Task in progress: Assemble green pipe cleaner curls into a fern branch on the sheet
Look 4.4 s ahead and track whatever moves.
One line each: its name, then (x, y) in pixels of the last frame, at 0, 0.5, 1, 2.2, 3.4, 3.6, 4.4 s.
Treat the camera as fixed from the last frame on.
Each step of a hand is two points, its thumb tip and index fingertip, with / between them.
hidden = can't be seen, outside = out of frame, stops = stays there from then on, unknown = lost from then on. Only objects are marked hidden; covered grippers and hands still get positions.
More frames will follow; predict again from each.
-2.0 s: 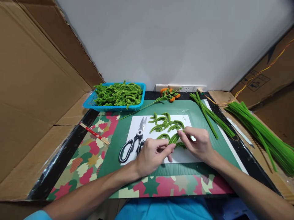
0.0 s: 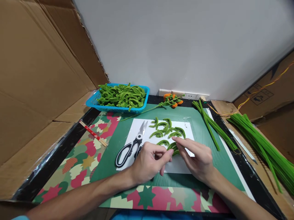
curled green pipe cleaner leaf: (173, 147) (169, 143) (170, 142) (183, 141) stops
left hand: (174, 150)/(170, 166) (170, 147)/(163, 165) (169, 144)/(170, 143) (165, 155)/(164, 154) (163, 148)/(165, 148) (163, 150)/(166, 148) (157, 137)/(161, 138)
right hand: (180, 147)/(172, 139) (181, 149)/(173, 139) (180, 150)/(174, 143) (187, 140)/(181, 139) (185, 136)/(180, 136) (190, 128)/(187, 129) (205, 123)/(204, 121)

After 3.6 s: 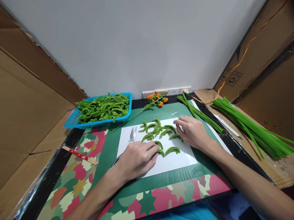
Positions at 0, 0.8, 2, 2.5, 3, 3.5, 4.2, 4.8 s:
long green pipe cleaner: hidden (192, 111) (198, 109) (190, 118) (173, 131) (176, 125) (181, 123) (176, 135)
left hand: (156, 153)/(159, 151) (146, 143)/(151, 143) (118, 126)/(123, 126) (126, 127)/(129, 128) (142, 130)/(144, 131) (148, 135)/(151, 134) (154, 142)/(157, 144) (171, 159)/(168, 160)
right hand: (178, 124)/(175, 126) (192, 116)/(191, 114) (197, 112)/(199, 109) (186, 117)/(186, 115) (174, 131)/(173, 129) (176, 127)/(175, 126) (190, 127)/(176, 131) (179, 124)/(172, 125)

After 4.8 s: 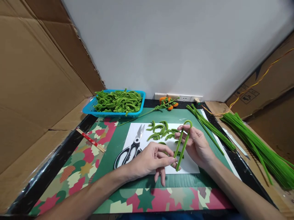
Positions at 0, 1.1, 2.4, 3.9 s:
long green pipe cleaner: (186, 137) (179, 149) (179, 153) (181, 159)
left hand: (178, 159)/(173, 161) (182, 168)/(174, 171) (182, 183)/(180, 187) (183, 192)/(181, 197)
right hand: (190, 128)/(182, 127) (182, 135)/(177, 139) (181, 135)/(175, 137) (184, 134)/(181, 131)

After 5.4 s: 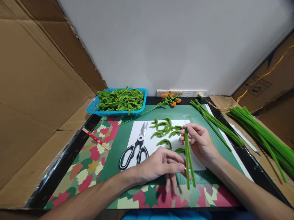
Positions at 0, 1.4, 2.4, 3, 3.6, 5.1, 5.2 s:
long green pipe cleaner: (188, 153) (184, 129) (175, 145) (172, 150) (172, 150) (118, 106) (117, 106)
black and white scissors: (138, 145) (138, 145) (138, 145) (138, 145) (138, 145) (127, 152) (125, 153)
left hand: (186, 168)/(186, 172) (169, 143)/(164, 148) (176, 152)/(171, 154) (177, 154)/(174, 159) (173, 152)/(171, 154) (119, 110)/(128, 115) (118, 110)/(127, 116)
right hand: (186, 127)/(183, 127) (184, 132)/(184, 137) (175, 146)/(176, 150) (172, 150)/(167, 153) (175, 147)/(167, 143) (123, 172)/(121, 171) (123, 175)/(120, 172)

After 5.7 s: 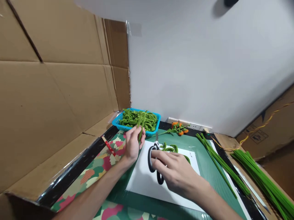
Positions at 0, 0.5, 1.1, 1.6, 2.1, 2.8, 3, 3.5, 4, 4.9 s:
long green pipe cleaner: (142, 125) (163, 143) (163, 139) (170, 147) (168, 146) (163, 145) (163, 146) (163, 149) (159, 143) (163, 143)
black and white scissors: (156, 153) (170, 150) (170, 151) (173, 156) (179, 157) (188, 155) (184, 155) (185, 152) (191, 158) (178, 166)
left hand: (144, 126)/(145, 133) (168, 143)/(171, 145) (167, 141)/(169, 141) (170, 150)/(175, 153) (170, 148)/(174, 152) (166, 139)/(166, 144) (164, 140)/(164, 149) (163, 140)/(166, 151) (163, 138)/(164, 144) (166, 145)/(165, 153)
right hand: (160, 164)/(150, 165) (175, 168)/(166, 164) (183, 163)/(175, 160) (172, 173)/(172, 159) (177, 168)/(175, 151) (181, 162)/(185, 148) (184, 161)/(185, 148) (193, 159)/(188, 145) (185, 164)/(184, 152) (191, 177)/(168, 171)

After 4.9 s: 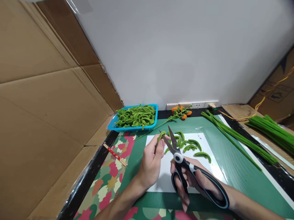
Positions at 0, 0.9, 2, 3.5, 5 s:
long green pipe cleaner: (160, 138) (173, 148) (170, 159) (174, 150) (173, 150)
left hand: (163, 140)/(165, 148) (169, 152)/(175, 156) (175, 153)/(180, 155) (175, 148)/(177, 154) (175, 148)/(178, 156)
right hand: (198, 174)/(172, 168) (195, 177)/(173, 171) (198, 188)/(170, 176) (185, 186)/(171, 173) (185, 183)/(168, 168)

